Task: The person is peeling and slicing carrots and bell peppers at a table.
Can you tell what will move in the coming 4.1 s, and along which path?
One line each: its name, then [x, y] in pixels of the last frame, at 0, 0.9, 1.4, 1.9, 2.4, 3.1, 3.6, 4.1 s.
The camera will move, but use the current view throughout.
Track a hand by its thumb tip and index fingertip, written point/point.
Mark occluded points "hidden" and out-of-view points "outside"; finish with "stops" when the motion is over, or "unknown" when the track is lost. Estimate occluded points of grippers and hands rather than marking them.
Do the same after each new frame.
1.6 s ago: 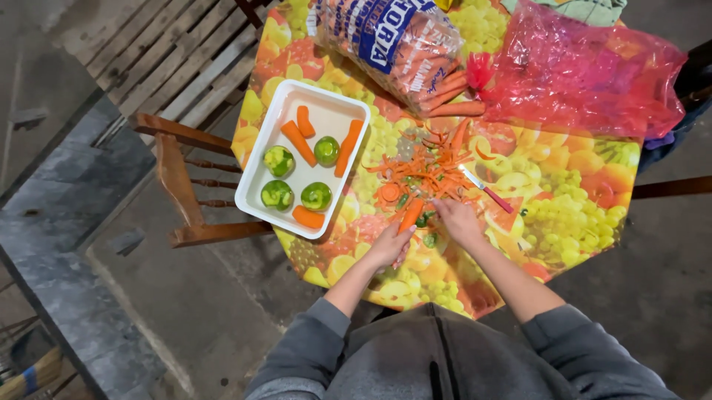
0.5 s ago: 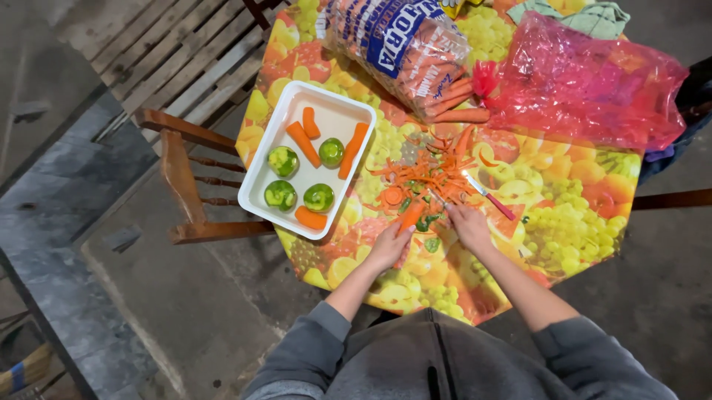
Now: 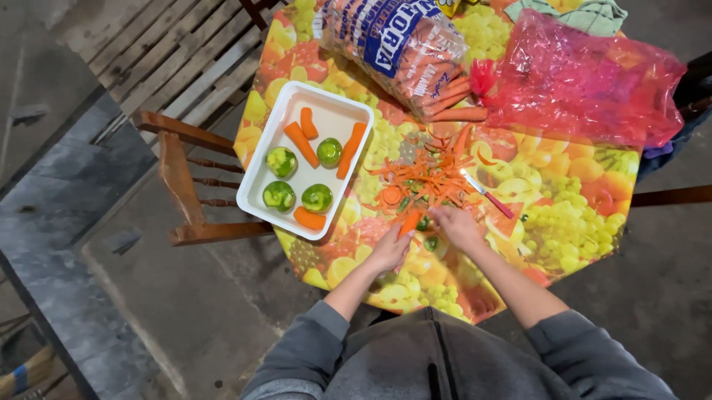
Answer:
thin peeled carrot: [409, 222] [410, 220] [409, 224] [416, 225] [412, 225] [405, 225] [397, 218] [328, 177]
vegetable peeler: [428, 213] [442, 205] [433, 212] [448, 212] [432, 209] [434, 229] [434, 206] [436, 194]
small unpeeled carrot: [462, 142] [462, 142] [462, 142] [462, 142] [462, 142] [462, 142] [462, 142] [468, 128]
left hand: [414, 233]/[413, 235] [411, 229]/[410, 239] [410, 231]/[405, 242] [411, 231]/[413, 243] [413, 237]/[408, 234] [410, 241]/[398, 228] [399, 235]/[389, 224] [327, 190]/[320, 177]
right hand: [430, 213]/[434, 223] [447, 205]/[449, 221] [429, 204]/[433, 210] [445, 209]/[448, 226] [435, 212]/[435, 216] [442, 217]/[446, 229] [444, 212]/[450, 222] [462, 165]/[471, 153]

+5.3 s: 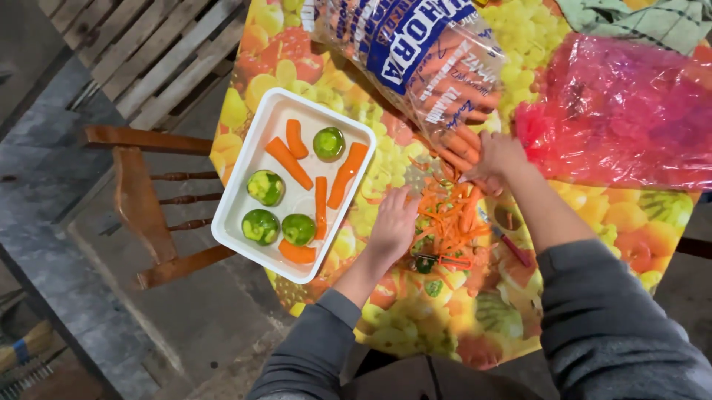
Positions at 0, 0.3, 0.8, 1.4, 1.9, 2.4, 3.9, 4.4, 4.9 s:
red-handled knife: [508, 242] [508, 242] [508, 242] [506, 263] [505, 278] [482, 269] [474, 290] [447, 291] [460, 269]
slender unpeeled carrot: hidden [474, 208] [492, 273] outside outside outside outside outside outside
long unpeeled carrot: hidden [461, 179] [468, 216] [487, 248] stops
large curved carrot: [465, 142] [469, 168] [480, 211] [494, 257] stops
left hand: [413, 215]/[418, 198] [416, 231]/[421, 215] [407, 264]/[407, 252] [441, 251]/[436, 240] [428, 265]/[421, 250] [437, 270]/[435, 246] [398, 242]/[397, 229] [388, 241]/[395, 232] [392, 241]/[382, 234]
right hand: [463, 180]/[488, 141] [468, 210]/[484, 169] [475, 245]/[489, 205] [465, 273]/[469, 255] [507, 277]/[513, 271] [474, 269]/[477, 266] [479, 250]/[472, 271] [452, 241]/[446, 266] [453, 240]/[455, 258]

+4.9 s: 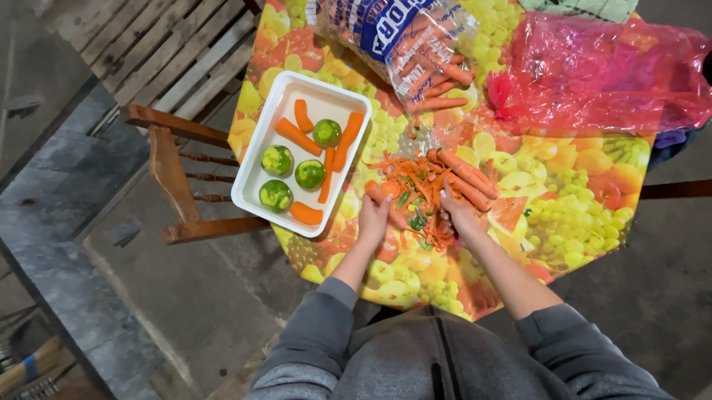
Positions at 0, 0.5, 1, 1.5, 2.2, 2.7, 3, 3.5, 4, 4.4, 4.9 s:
red-handled knife: [447, 206] [491, 194] [468, 213] [446, 181] [431, 188] [444, 198] [444, 223] [441, 219] [489, 193] [483, 200] [460, 205]
slender unpeeled carrot: [386, 206] [393, 214] [361, 216] stops
long unpeeled carrot: [467, 191] [467, 191] [456, 183] [423, 203] [413, 205] [410, 216] [401, 197] [400, 197] [382, 221] [370, 218] [370, 214]
thick unpeeled carrot: [453, 171] [453, 171] [453, 171] [453, 171] [453, 171] [453, 171] [453, 171] [453, 171] [453, 171] [466, 189] [440, 191]
left hand: [389, 198]/[381, 196] [390, 227]/[380, 210] [420, 193]/[416, 189] [428, 212]/[425, 193] [418, 217]/[413, 196] [419, 223]/[417, 214] [394, 191]/[393, 186] [403, 198]/[398, 189] [394, 220]/[373, 211] [378, 229]/[375, 207] [437, 190]/[439, 180]
right hand: [442, 193]/[445, 210] [478, 201]/[500, 191] [457, 214]/[452, 222] [440, 201]/[456, 194] [430, 200]/[436, 204] [442, 191]/[449, 216] [450, 195]/[442, 213] [442, 187]/[441, 211] [479, 203]/[494, 198] [474, 210]/[488, 206] [459, 214]/[457, 217]

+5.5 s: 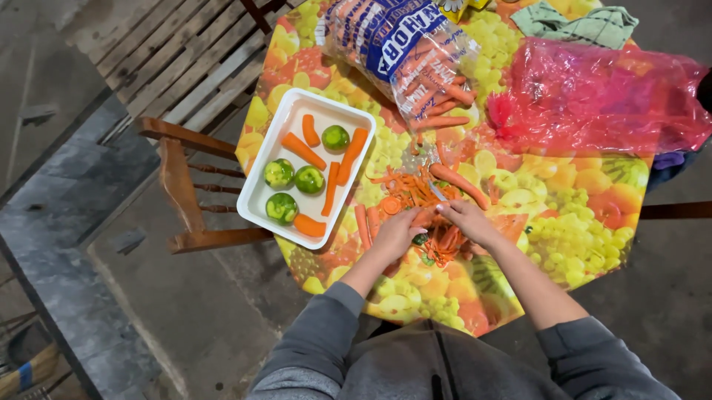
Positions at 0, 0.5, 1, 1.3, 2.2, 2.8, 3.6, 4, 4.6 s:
red-handled knife: [442, 198] [441, 217] [437, 207] [433, 208] [457, 224] [479, 203] [464, 199] [433, 197] [431, 202]
thick unpeeled carrot: [419, 220] [415, 222] [401, 214] [402, 216] [386, 228] [380, 222] stops
large curved carrot: [461, 183] [461, 183] [461, 183] [461, 183] [461, 183] [456, 187] [420, 209] [420, 217] [421, 217]
left hand: [424, 230]/[418, 208] [407, 234]/[402, 220] [393, 208]/[400, 212] [396, 210]/[403, 213] [395, 229]/[378, 222] [391, 251]/[391, 239] [435, 214]/[424, 194] [429, 229]/[430, 206] [429, 226]/[420, 209]
right hand: [440, 208]/[438, 212] [439, 209]/[442, 232] [426, 228]/[436, 225] [422, 223]/[425, 217] [456, 205]/[454, 230] [471, 213]/[485, 210] [458, 214]/[469, 218] [435, 225]/[447, 209] [434, 219]/[448, 223]

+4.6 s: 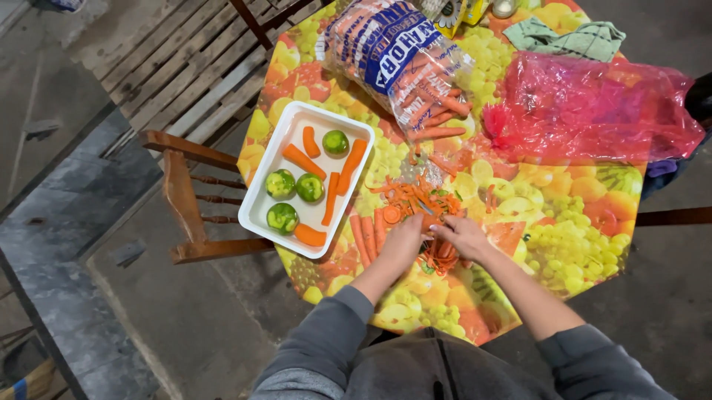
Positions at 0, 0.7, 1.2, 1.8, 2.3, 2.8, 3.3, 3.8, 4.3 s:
vegetable peeler: hidden hidden hidden hidden hidden [437, 265] [434, 249] [441, 250] [490, 210]
red-handled knife: [431, 213] [436, 230] [457, 216] [439, 235] [466, 209] [488, 215] stops
large curved carrot: [421, 228] [418, 231] [406, 218] [402, 212] [367, 247] [373, 253] [381, 240] [391, 241] [392, 234]
left hand: [428, 237]/[420, 220] [420, 247]/[412, 228] [392, 207]/[393, 214] [396, 213]/[392, 202] [355, 219]/[368, 227] [378, 235]/[378, 239] [395, 253]/[389, 242] [388, 241]/[393, 245] [397, 243]/[388, 238]
right hand: [433, 230]/[448, 234] [434, 227]/[431, 241] [457, 212]/[456, 238] [441, 207]/[440, 229] [454, 220]/[464, 220] [433, 264]/[439, 255] [433, 258]/[433, 244] [435, 258]/[448, 252] [480, 225]/[487, 224]

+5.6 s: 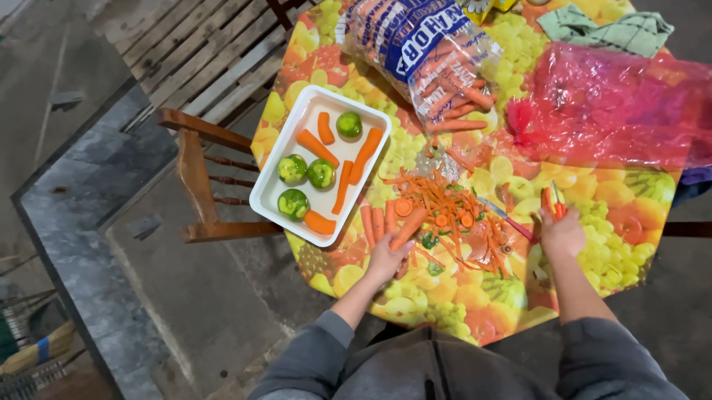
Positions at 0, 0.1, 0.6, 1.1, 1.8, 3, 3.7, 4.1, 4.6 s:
vegetable peeler: [558, 203] [536, 212] [429, 243] [445, 228] [420, 251] [429, 242] [449, 232] [428, 249] [468, 217]
large curved carrot: [407, 229] [411, 226] [433, 225] [429, 240] [422, 232] [426, 230] [420, 234] [427, 232] [420, 229]
left hand: [412, 243]/[401, 237] [415, 240]/[407, 234] [437, 251]/[417, 230] [434, 256]/[420, 247] [423, 250]/[417, 249] [410, 237]/[411, 251] [412, 237]/[418, 253] [419, 241]/[416, 254] [410, 240]/[418, 254]
right hand: [538, 211]/[561, 216] [529, 208]/[540, 208] [441, 250]/[439, 262] [452, 230]/[453, 244] [432, 255]/[434, 267] [433, 244]/[434, 253] [454, 231]/[453, 248] [432, 246]/[435, 256] [470, 222]/[468, 236]

